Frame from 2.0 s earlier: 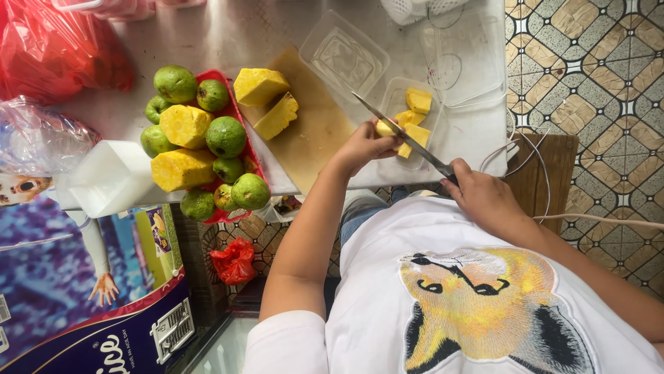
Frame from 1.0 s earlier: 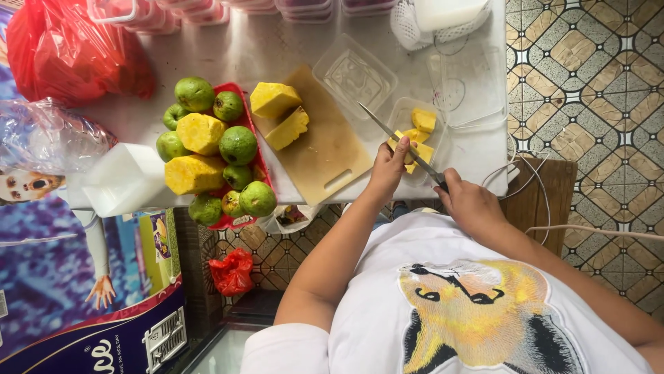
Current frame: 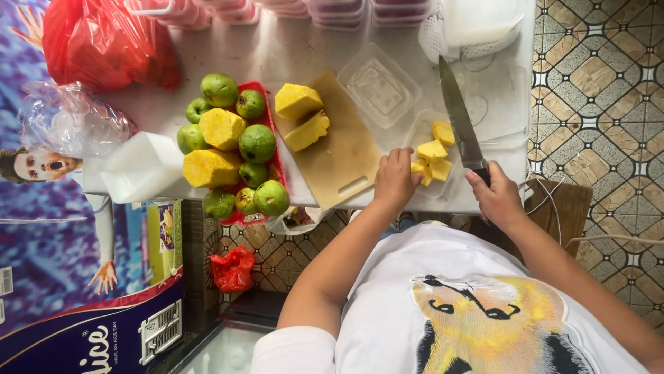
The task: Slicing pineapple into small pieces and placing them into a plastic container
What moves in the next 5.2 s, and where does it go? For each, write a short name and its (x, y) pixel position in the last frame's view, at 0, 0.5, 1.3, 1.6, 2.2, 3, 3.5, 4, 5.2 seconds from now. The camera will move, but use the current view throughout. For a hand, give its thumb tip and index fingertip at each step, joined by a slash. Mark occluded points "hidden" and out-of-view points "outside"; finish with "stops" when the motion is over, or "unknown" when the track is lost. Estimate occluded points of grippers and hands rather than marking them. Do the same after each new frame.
black-handled kitchen knife: (465, 133) (476, 131) (435, 132) (430, 138) (413, 146) (375, 176) (369, 174) (357, 164) (464, 190)
small pineapple chunk: (419, 171) (405, 172) (405, 172) (405, 172) (405, 172) (405, 172) (405, 172) (405, 172) hidden
long pineapple wedge: (307, 132) (307, 132) (313, 126) (314, 127) (319, 131) (328, 168) (328, 169) (309, 183) (412, 168)
left hand: (420, 179)/(410, 152) (422, 137)/(423, 140) (326, 135)/(302, 133) (325, 139)/(300, 128) (326, 146)/(309, 141) (340, 170)/(326, 165) (339, 173)/(327, 165) (294, 177)/(318, 169) (420, 182)/(409, 161)
right hand: (470, 174)/(473, 179) (477, 175)/(479, 182) (446, 175)/(450, 179) (441, 181)/(446, 184) (432, 188)/(438, 186) (412, 206)/(419, 202) (402, 202)/(408, 196) (394, 194)/(403, 191) (485, 227)/(500, 213)

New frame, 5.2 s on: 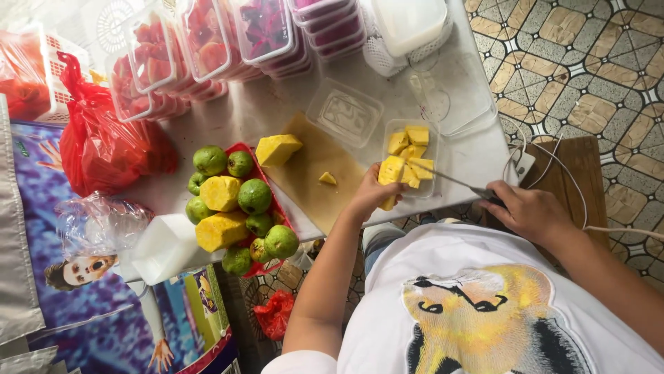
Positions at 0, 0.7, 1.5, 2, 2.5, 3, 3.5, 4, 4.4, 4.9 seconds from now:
black-handled kitchen knife: (452, 180) (442, 179) (428, 180) (415, 176) (418, 171) (428, 176) (430, 178) (419, 182) (421, 180) (423, 174)
left hand: (405, 186)/(392, 169) (404, 182)/(392, 166) (410, 187)/(389, 172) (411, 193)/(388, 177) (419, 190)/(393, 173) (406, 189)/(389, 173) (404, 181)/(386, 175) (410, 188)/(386, 175) (412, 188)/(389, 176) (411, 191)/(385, 181)
right hand: (483, 209)/(494, 192) (487, 213)/(496, 196) (469, 206)/(477, 202) (457, 203)/(464, 196) (457, 199)/(462, 191) (473, 200)/(478, 189) (473, 210)/(483, 198) (459, 208)/(469, 201) (455, 203)/(458, 194) (462, 203)/(471, 196)

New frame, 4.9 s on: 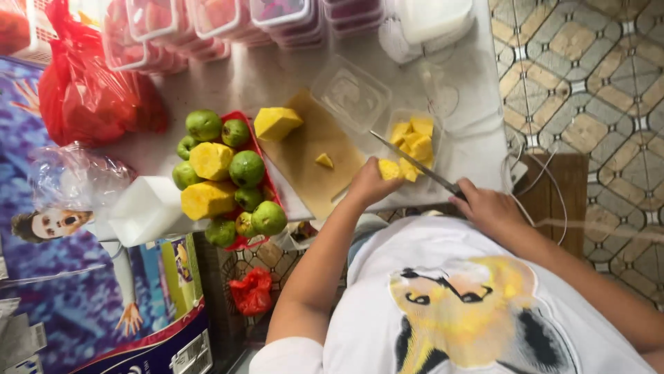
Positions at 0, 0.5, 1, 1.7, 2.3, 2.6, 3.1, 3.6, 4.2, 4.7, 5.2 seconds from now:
black-handled kitchen knife: (419, 166) (425, 145) (340, 135) (329, 142) stops
long pineapple wedge: (389, 169) (303, 162) (302, 162) (297, 166) stops
clear plastic container with pineapple chunks: (412, 145) (412, 145) (412, 145) (412, 145) (404, 152) (405, 151) (404, 153) (405, 154) (407, 159) (413, 152) (419, 158)
clear plastic lid: (463, 85) (463, 85) (463, 85) (466, 88) (469, 85) (458, 114) (442, 139) (435, 140) (407, 157) (413, 151) (419, 156)
left hand: (405, 181)/(381, 169) (319, 163)/(293, 162) (316, 164)/(291, 161) (383, 157)/(375, 148) (380, 170)/(380, 166) (378, 155)/(371, 141) (391, 157)/(382, 147) (401, 150)/(390, 125) (382, 161)/(380, 155) (389, 157)/(385, 151) (386, 134)/(388, 134)
right hand: (454, 199)/(463, 193) (454, 183)/(459, 177) (367, 180)/(367, 154) (439, 110)/(475, 72) (461, 103)/(494, 64) (481, 133)/(454, 111) (457, 152)/(459, 135) (449, 152)/(456, 136) (431, 162)/(433, 143) (439, 149)/(441, 129) (445, 150)/(443, 126)

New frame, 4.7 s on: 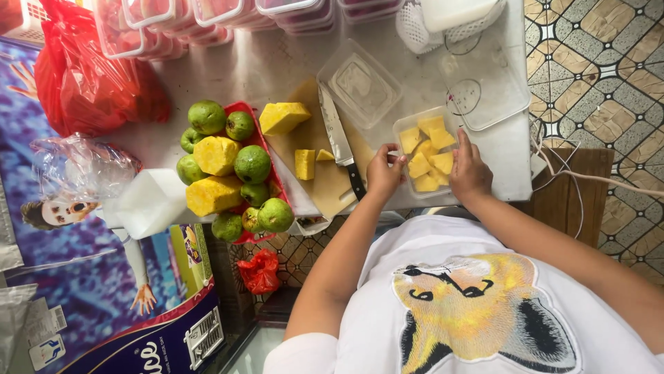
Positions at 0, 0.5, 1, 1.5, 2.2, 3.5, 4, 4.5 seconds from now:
clear plastic container with pineapple chunks: (428, 153) (435, 160) (439, 164) (440, 165) (446, 161) (531, 71) (507, 69) (507, 69)
clear plastic lid: (428, 151) (435, 158) (439, 162) (440, 163) (446, 159) (532, 69) (508, 67) (508, 67)
clear plastic container: (360, 84) (360, 84) (360, 84) (360, 84) (360, 84) (360, 84) (360, 84) (386, 64)
left hand: (403, 157)/(398, 149) (401, 132)/(403, 131) (409, 140)/(410, 142) (417, 136)/(418, 134) (417, 133)/(418, 132) (424, 168)/(426, 164) (403, 174)/(411, 177) (402, 160)/(402, 166)
right hand: (457, 151)/(460, 128) (463, 152)/(463, 127) (417, 180)/(443, 127) (415, 179)/(428, 117) (428, 199)/(428, 158) (568, 76)/(578, 75) (443, 71)/(440, 66) (427, 89)/(427, 84)

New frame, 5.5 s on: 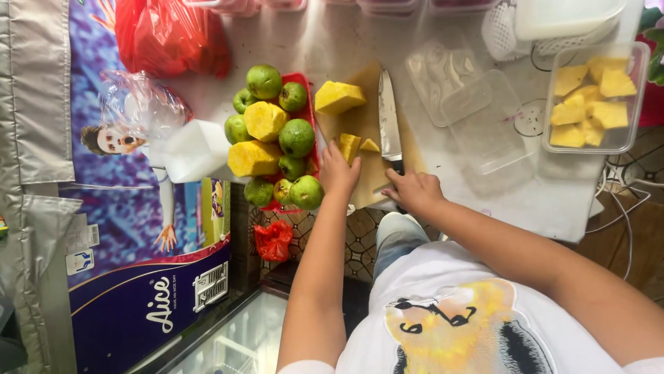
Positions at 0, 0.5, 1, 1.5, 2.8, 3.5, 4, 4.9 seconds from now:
black-handled kitchen knife: (390, 135) (440, 138) (462, 100) (451, 108) (508, 182) (497, 177) (484, 166) (490, 167)
long pineapple wedge: (349, 148) (348, 144) (342, 149) (364, 165) (440, 136) (444, 135) (445, 131) (441, 147)
clear plastic container: (485, 123) (485, 123) (488, 108) (466, 113) stops
left hand: (359, 159)/(333, 141) (355, 156)/(338, 130) (352, 160)/(331, 139) (370, 162)/(357, 151) (450, 154)/(440, 136) (455, 152)/(444, 134) (452, 150)/(446, 141) (454, 165)/(445, 150)
right hand: (387, 191)/(393, 181) (459, 199)/(473, 174) (501, 149)/(509, 136) (474, 157)/(488, 148) (552, 219)/(557, 201) (536, 217)/(550, 201) (526, 209)/(544, 200) (531, 209)/(547, 199)

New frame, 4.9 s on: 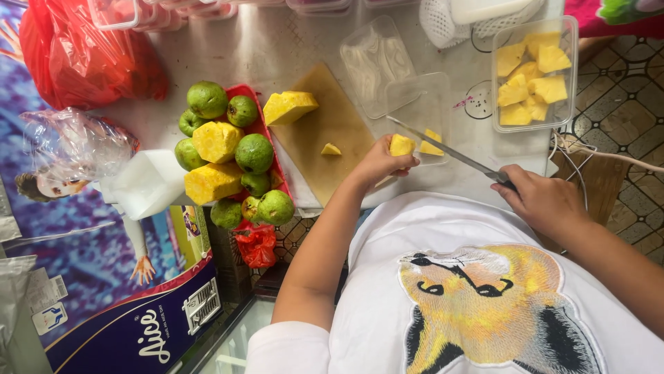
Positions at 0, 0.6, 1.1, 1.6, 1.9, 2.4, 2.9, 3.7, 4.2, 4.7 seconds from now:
black-handled kitchen knife: (452, 154) (449, 162) (439, 155) (432, 156) (433, 157) (448, 164) (438, 161) (430, 151) (426, 149) (422, 149)
left hand: (417, 162)/(407, 146) (414, 156)/(407, 141) (420, 157)/(416, 138) (417, 161)/(412, 148) (424, 163)/(416, 144) (411, 163)/(403, 139) (414, 157)/(403, 134) (428, 153)/(417, 141) stops
right hand: (496, 191)/(509, 178) (492, 196)/(507, 184) (482, 192)/(499, 181) (474, 193)/(491, 182) (473, 193)/(492, 183) (483, 193)/(493, 180) (482, 195)/(495, 185) (471, 188)/(488, 177) (463, 191)/(482, 182) (465, 187)/(475, 183)

